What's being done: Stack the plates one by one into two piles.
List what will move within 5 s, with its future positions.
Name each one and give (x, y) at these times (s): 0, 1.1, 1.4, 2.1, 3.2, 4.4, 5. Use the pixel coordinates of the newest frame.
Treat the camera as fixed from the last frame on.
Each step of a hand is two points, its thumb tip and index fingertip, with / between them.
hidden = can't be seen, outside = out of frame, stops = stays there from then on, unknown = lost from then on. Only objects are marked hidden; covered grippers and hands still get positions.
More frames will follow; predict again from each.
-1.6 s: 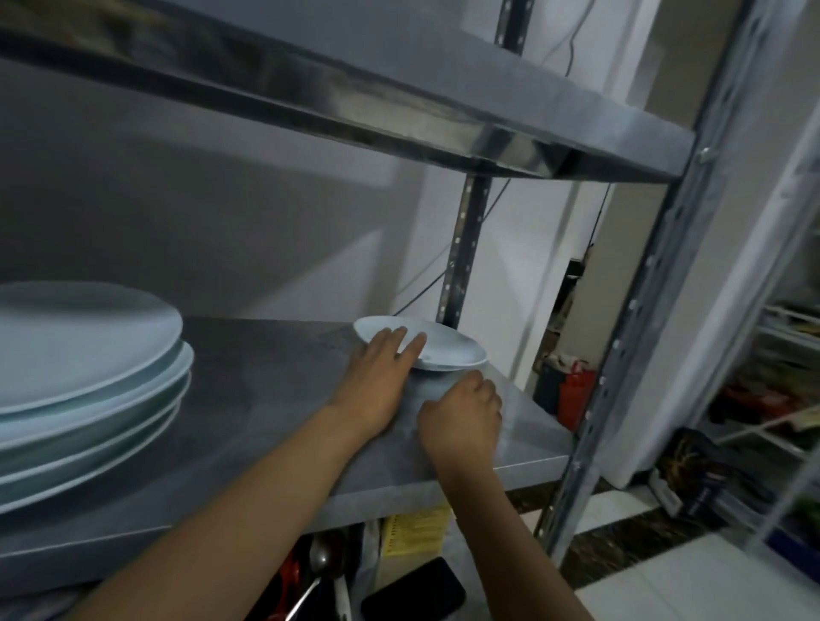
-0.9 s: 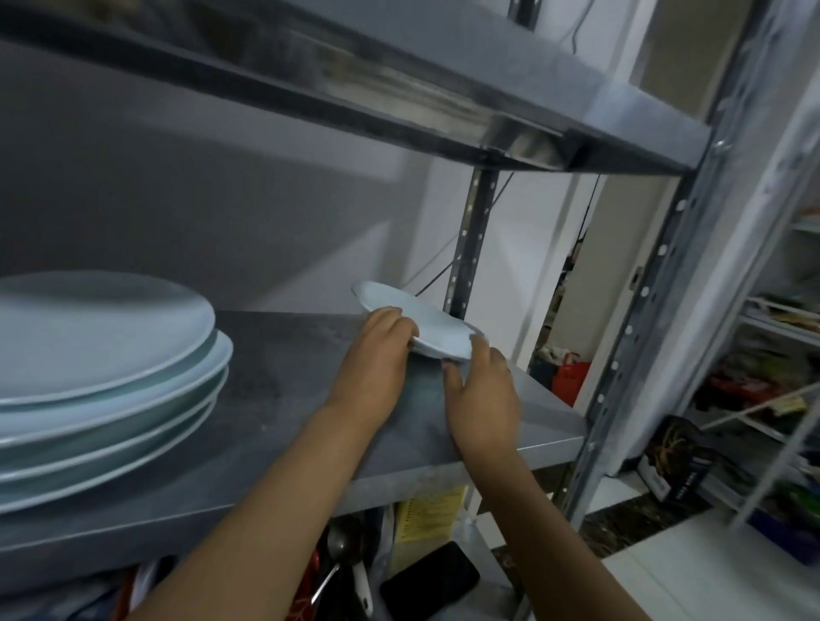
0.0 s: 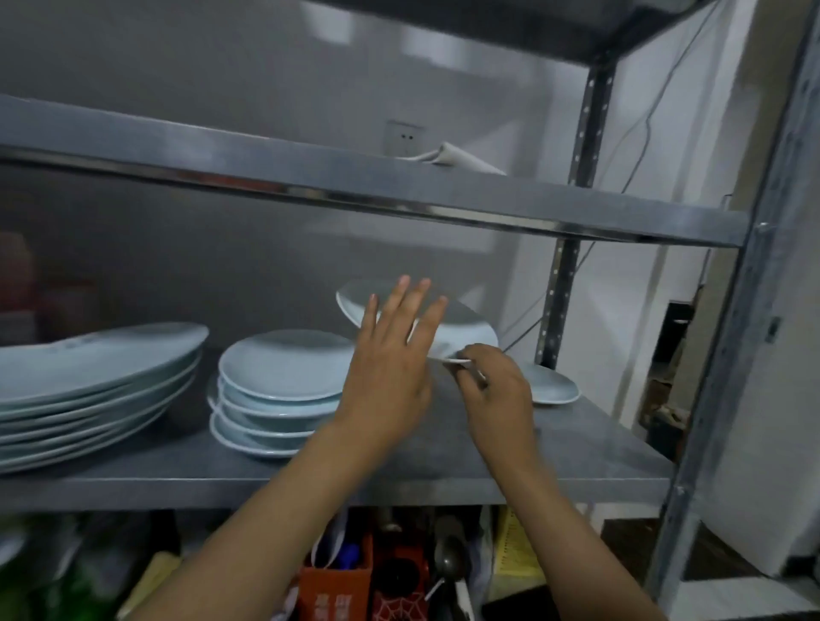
plain pale blue oval plate: (420, 323) (0, 357) (7, 360) stops
pale blue oval plate with lettering: (536, 384) (536, 384) (536, 384) (536, 384) (524, 382) (394, 308) (305, 366)
left hand: (408, 364)/(439, 298) outside outside (415, 390)/(421, 349) (501, 396)/(507, 393) (358, 340)/(364, 327) (192, 417)/(212, 374)
right hand: (457, 366)/(456, 359) (17, 376)/(32, 397) (37, 386)/(42, 363) (459, 372)/(448, 340) (566, 424)/(582, 392) (424, 348)/(434, 340) (314, 389)/(326, 377)

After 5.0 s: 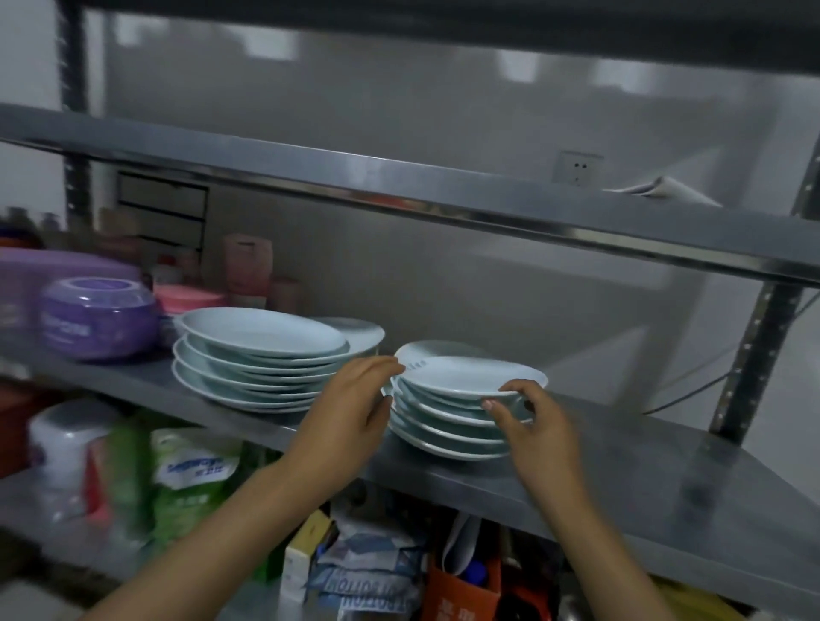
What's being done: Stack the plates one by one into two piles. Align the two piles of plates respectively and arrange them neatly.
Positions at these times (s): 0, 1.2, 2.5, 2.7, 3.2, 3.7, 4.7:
plain pale blue oval plate: (260, 332) (260, 332) (259, 329) (262, 328) (261, 326) (259, 327) (278, 333)
pale blue oval plate with lettering: (471, 376) (490, 386) stops
left hand: (389, 401)/(407, 368) (130, 367)/(153, 362) (165, 331)/(210, 352) (171, 329)/(213, 349) (178, 308)/(196, 323) (173, 309)/(209, 312) (209, 318)/(228, 308)
right hand: (486, 400)/(498, 391) (333, 426)/(349, 386) (331, 407)/(337, 381) (334, 416)/(342, 383) (357, 356)/(366, 345) (365, 317)/(372, 320) (352, 333)/(355, 329)

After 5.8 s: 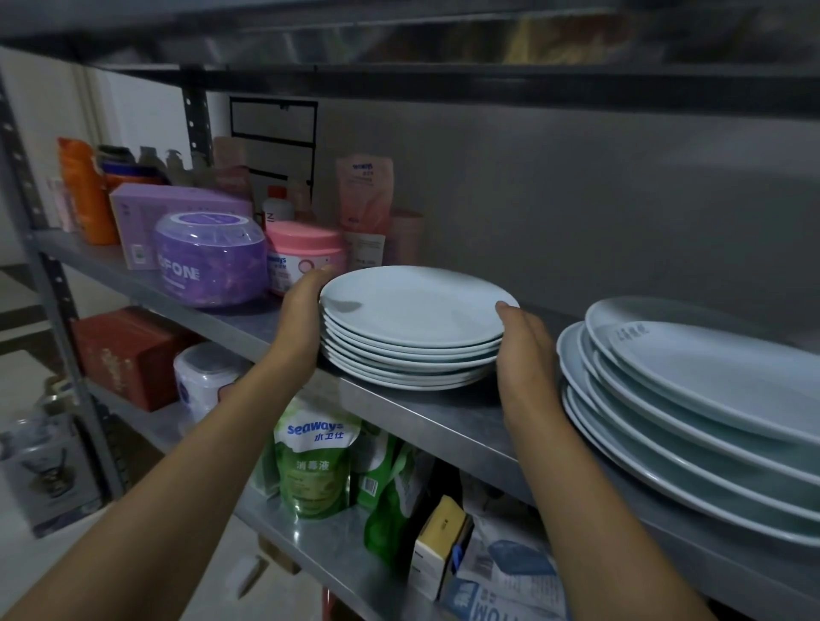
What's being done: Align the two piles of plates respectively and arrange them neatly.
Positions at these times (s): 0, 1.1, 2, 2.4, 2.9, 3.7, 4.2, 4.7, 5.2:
pale blue oval plate with lettering: (737, 378) (737, 378) (737, 378) (737, 378) (737, 378) (695, 365) (662, 357) (680, 365) (695, 370)
stack of smaller pale blue plates: (705, 435) (705, 435) (705, 435) (705, 435) (705, 435) (671, 426) (638, 414) (654, 424) (679, 432)
left hand: (335, 268)/(358, 283) (341, 278)/(347, 275) (346, 264)/(346, 234) (502, 306)/(508, 235) outside (609, 473)/(664, 378) (563, 407)/(569, 332) (550, 341)/(575, 350) (577, 322)/(615, 340)
right hand: (507, 303)/(503, 308) (491, 316)/(481, 315) (490, 308)/(515, 285) (643, 277)/(636, 203) outside outside/(811, 424) outside/(807, 434) outside/(800, 449) outside

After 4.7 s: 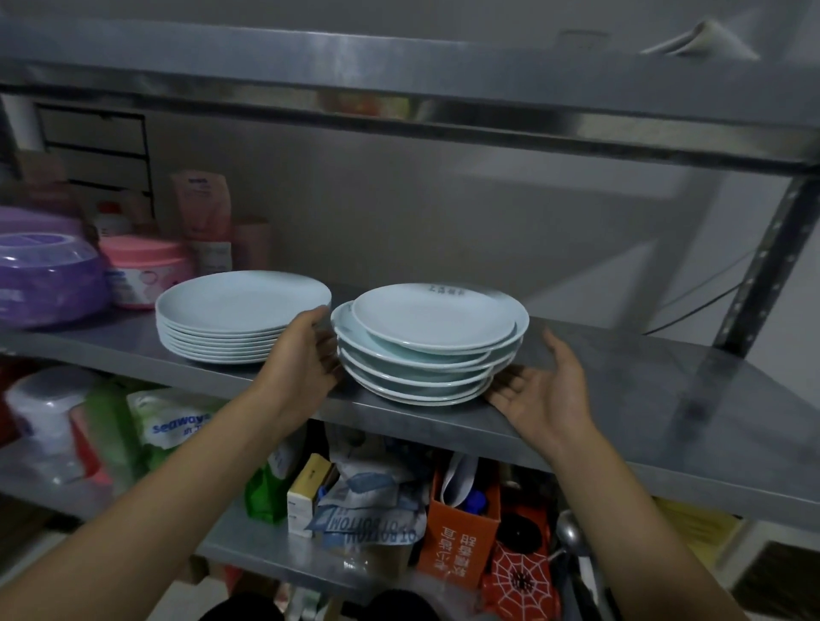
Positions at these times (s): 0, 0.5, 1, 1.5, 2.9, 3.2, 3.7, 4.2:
pale blue oval plate with lettering: (434, 316) (445, 318) (447, 321) (446, 321) (445, 328) stops
stack of smaller pale blue plates: (428, 359) (444, 360) (447, 364) (446, 365) (446, 373) stops
left hand: (332, 311)/(359, 315) (351, 296)/(385, 305) (364, 290)/(368, 285) (364, 307)/(368, 292) (370, 315)/(387, 296) (366, 314)/(388, 301) stops
right hand: (536, 330)/(492, 355) (541, 341)/(511, 361) (557, 306)/(511, 310) (530, 304)/(519, 295) (526, 324)/(512, 301) (525, 324)/(509, 301) (523, 325)/(505, 306) (517, 326)/(503, 308)

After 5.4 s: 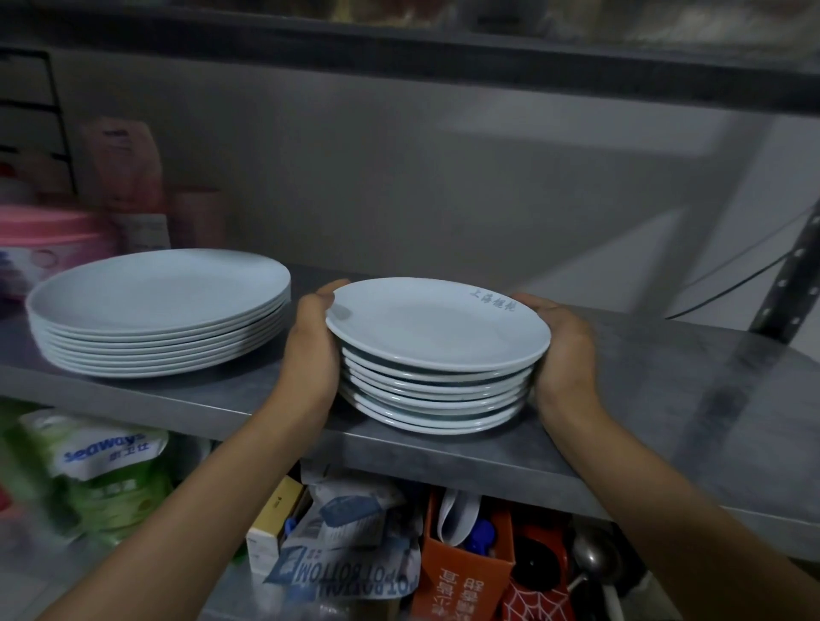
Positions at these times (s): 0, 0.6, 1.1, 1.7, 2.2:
left hand: (333, 296)/(380, 302) (315, 272)/(369, 279) (316, 273)/(346, 263) (358, 304)/(365, 278) (351, 322)/(354, 279)
right hand: (513, 319)/(501, 329) (528, 303)/(541, 326) (559, 286)/(522, 283) (510, 319)/(499, 300) (512, 339)/(504, 298)

